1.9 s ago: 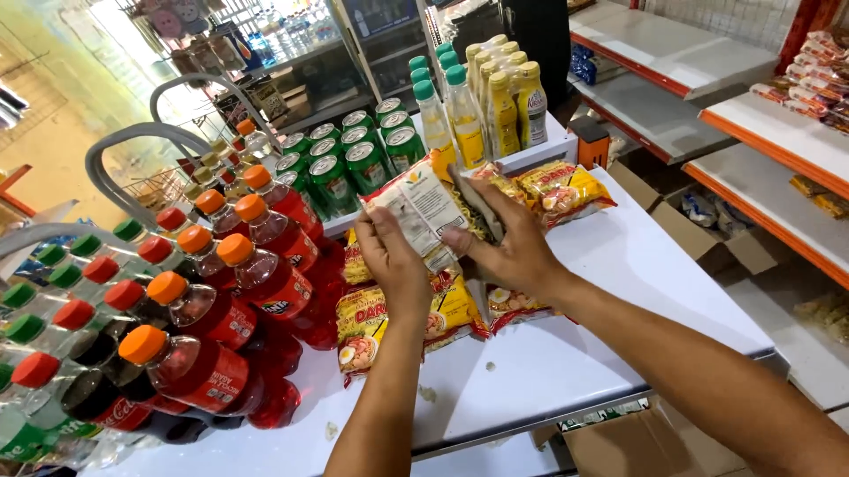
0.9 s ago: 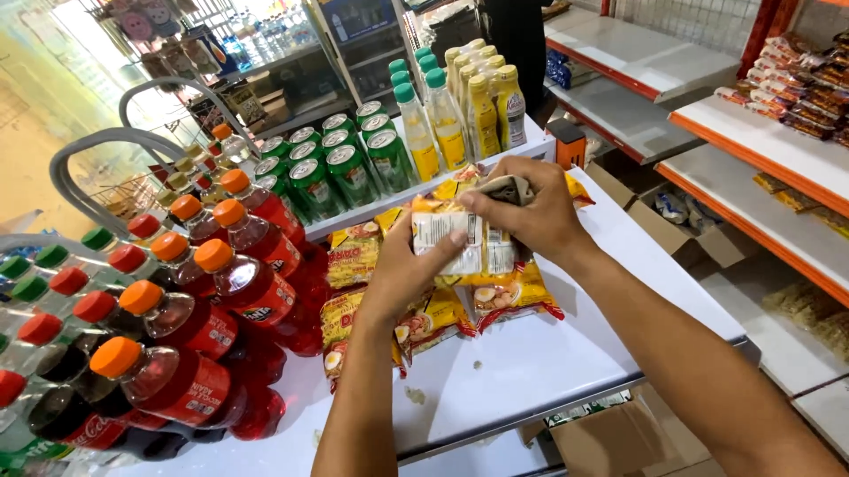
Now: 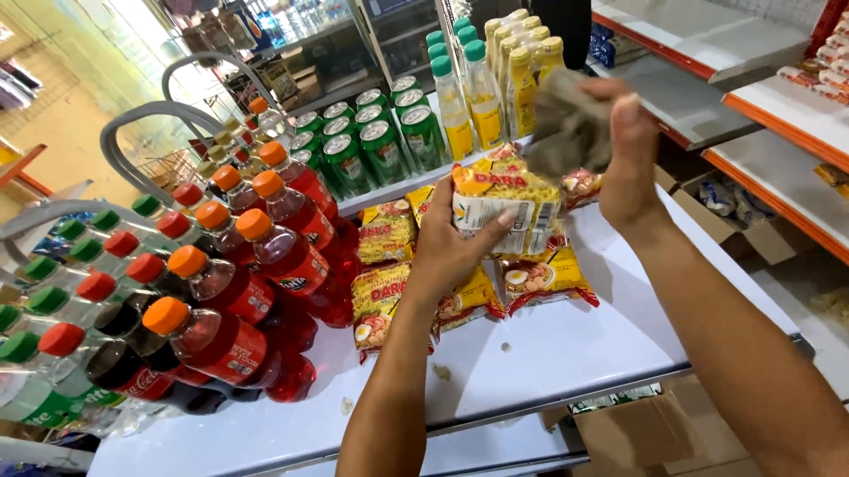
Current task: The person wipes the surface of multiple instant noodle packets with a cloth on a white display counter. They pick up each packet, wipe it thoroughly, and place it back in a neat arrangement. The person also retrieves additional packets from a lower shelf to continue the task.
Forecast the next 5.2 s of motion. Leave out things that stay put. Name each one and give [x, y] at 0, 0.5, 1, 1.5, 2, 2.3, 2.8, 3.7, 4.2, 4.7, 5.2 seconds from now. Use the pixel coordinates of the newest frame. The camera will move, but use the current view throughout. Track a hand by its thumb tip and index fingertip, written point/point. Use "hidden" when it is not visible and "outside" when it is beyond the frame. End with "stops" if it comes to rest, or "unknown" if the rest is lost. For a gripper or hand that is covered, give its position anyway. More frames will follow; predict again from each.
yellow instant noodle packet: [505, 207] [481, 188] [486, 191] [459, 179] [430, 179] [462, 180] [474, 180] [434, 169] [444, 163] [442, 166] [478, 188]
grey-green cloth: [570, 126] [547, 158] [550, 159] [532, 185] [492, 196] [539, 155] [536, 172] [484, 185] [465, 211] [453, 205] [515, 141]
left hand: [511, 215]/[482, 173] [481, 189]/[455, 164] [460, 182]/[467, 174] [427, 170]/[438, 166] [405, 171]/[406, 168] [437, 176]/[427, 174] [472, 186]/[411, 174] [405, 170]/[439, 148] [401, 175]/[467, 177] [406, 174]/[460, 177] [457, 197]/[470, 164]
right hand: [585, 117]/[555, 124] [536, 141]/[525, 129] [527, 149]/[526, 147] [532, 158]/[533, 177] [488, 198]/[495, 179] [547, 124]/[532, 120] [502, 190]/[514, 156] [502, 222]/[471, 174] [481, 236]/[459, 208] [469, 234]/[447, 198] [527, 162]/[509, 141]

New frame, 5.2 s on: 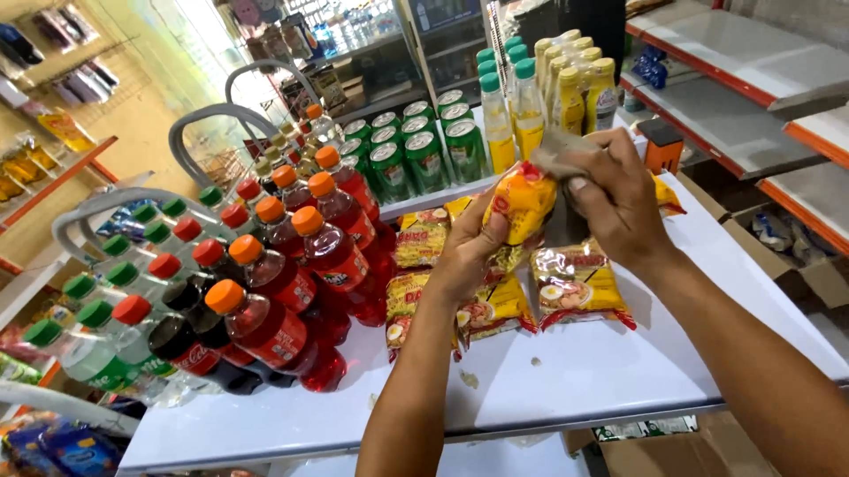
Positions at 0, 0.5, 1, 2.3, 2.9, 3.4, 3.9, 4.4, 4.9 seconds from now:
yellow instant noodle packet: [520, 205] [527, 203] [525, 208] [495, 180] [495, 180] [472, 178] [495, 192] [488, 206] [471, 187]
grey-green cloth: [562, 162] [580, 154] [572, 168] [503, 217] [501, 221] [526, 200] [542, 156] [518, 162] [514, 182]
left hand: [499, 214]/[513, 182] [513, 223]/[515, 169] [512, 229]/[515, 173] [449, 195]/[502, 188] [441, 198]/[487, 189] [429, 191]/[480, 172] [479, 194]/[480, 166] [483, 201]/[483, 186] [436, 193]/[491, 182]
right hand: [574, 183]/[556, 161] [589, 184]/[569, 164] [581, 194]/[557, 178] [514, 247]/[478, 232] [511, 252]/[484, 235] [528, 234]/[515, 218] [548, 194]/[530, 159] [522, 213]/[507, 179] [501, 262]/[481, 217]

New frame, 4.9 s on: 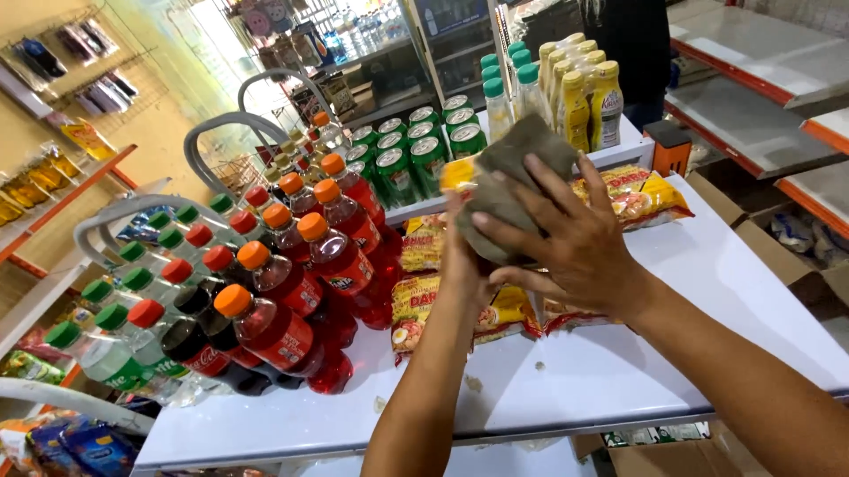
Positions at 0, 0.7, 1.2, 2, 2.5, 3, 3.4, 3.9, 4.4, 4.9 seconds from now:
yellow instant noodle packet: [475, 188] [546, 202] [524, 197] [472, 195] [498, 203] [487, 204] [469, 200] [517, 197] [505, 226] [501, 232]
grey-green cloth: [515, 183] [600, 152] [593, 168] [542, 201] [571, 176] [540, 181] [537, 189] [493, 227] [528, 190] [521, 194]
left hand: [440, 194]/[495, 183] [540, 225]/[516, 189] [519, 210]/[490, 190] [452, 191]/[455, 186] [514, 206]/[478, 189] [489, 197]/[465, 194] [451, 194]/[448, 193] [456, 209]/[493, 200] [535, 229]/[512, 193] [536, 235]/[510, 193]
right hand: [503, 263]/[481, 219] [591, 151]/[575, 146] [560, 178]/[567, 167] [547, 223]/[533, 189] [548, 189]/[549, 156] [525, 204]/[544, 150] [526, 222]/[528, 171] [495, 275]/[479, 244] [535, 217]/[530, 204] [527, 229]/[517, 207]

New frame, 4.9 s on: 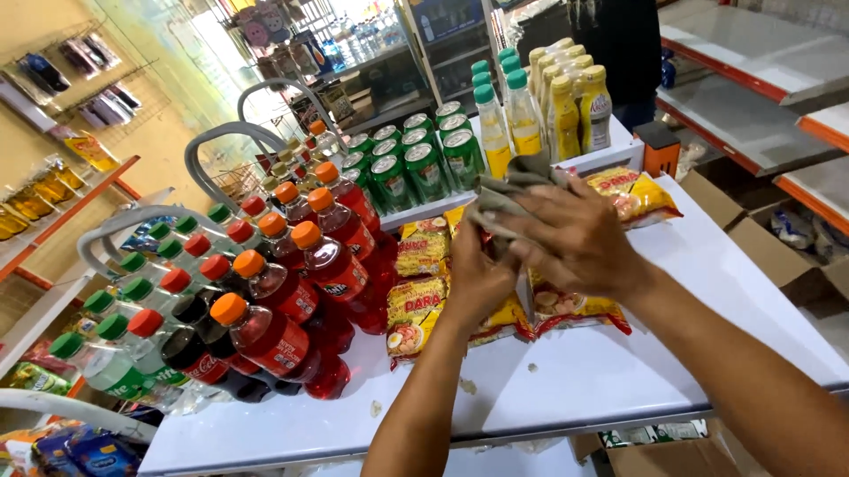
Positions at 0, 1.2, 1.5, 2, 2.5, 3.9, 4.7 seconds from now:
yellow instant noodle packet: [496, 236] [510, 218] [507, 214] [507, 222] [523, 216] [515, 225] [528, 207]
grey-green cloth: [515, 199] [558, 176] [540, 198] [549, 193] [553, 208] [544, 209] [590, 150]
left hand: [531, 238]/[505, 198] [532, 240]/[500, 175] [535, 243]/[484, 196] [521, 240]/[501, 197] [525, 240]/[517, 202] [540, 235]/[487, 178] [548, 235]/[509, 191]
right hand: [521, 233]/[511, 211] [535, 223]/[526, 182] [523, 242]/[523, 214] [545, 232]/[531, 204] [544, 235]/[541, 208] [530, 233]/[535, 180] [555, 190]/[552, 160]

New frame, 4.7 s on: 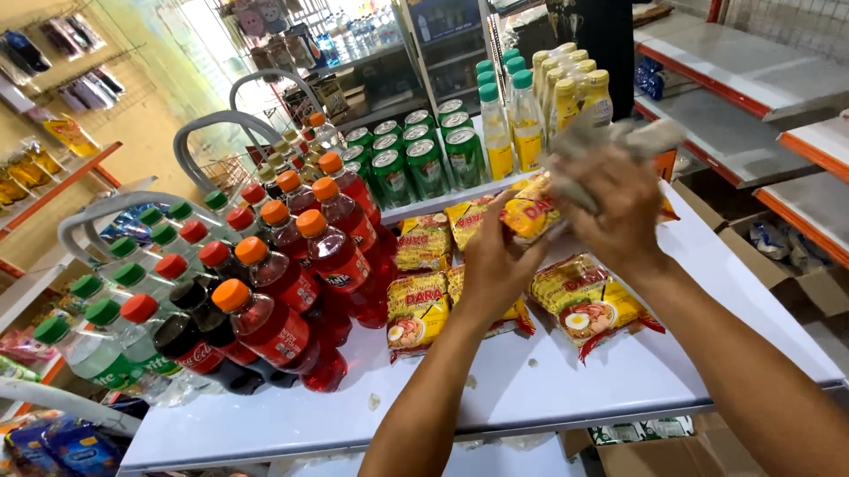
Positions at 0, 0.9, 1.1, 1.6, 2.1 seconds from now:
yellow instant noodle packet: [533, 209] [505, 234] [518, 223] [539, 210] [526, 209]
grey-green cloth: [597, 156] [534, 207] [544, 207] [587, 172] [567, 168]
left hand: [553, 238]/[516, 193] [529, 242]/[506, 197] [541, 241]/[502, 192] [544, 245]/[513, 190] [534, 236]/[504, 184]
right hand: [562, 194]/[560, 164] [503, 259]/[503, 205] [527, 220]/[532, 183] [571, 177]/[573, 158] [561, 195]/[558, 169]

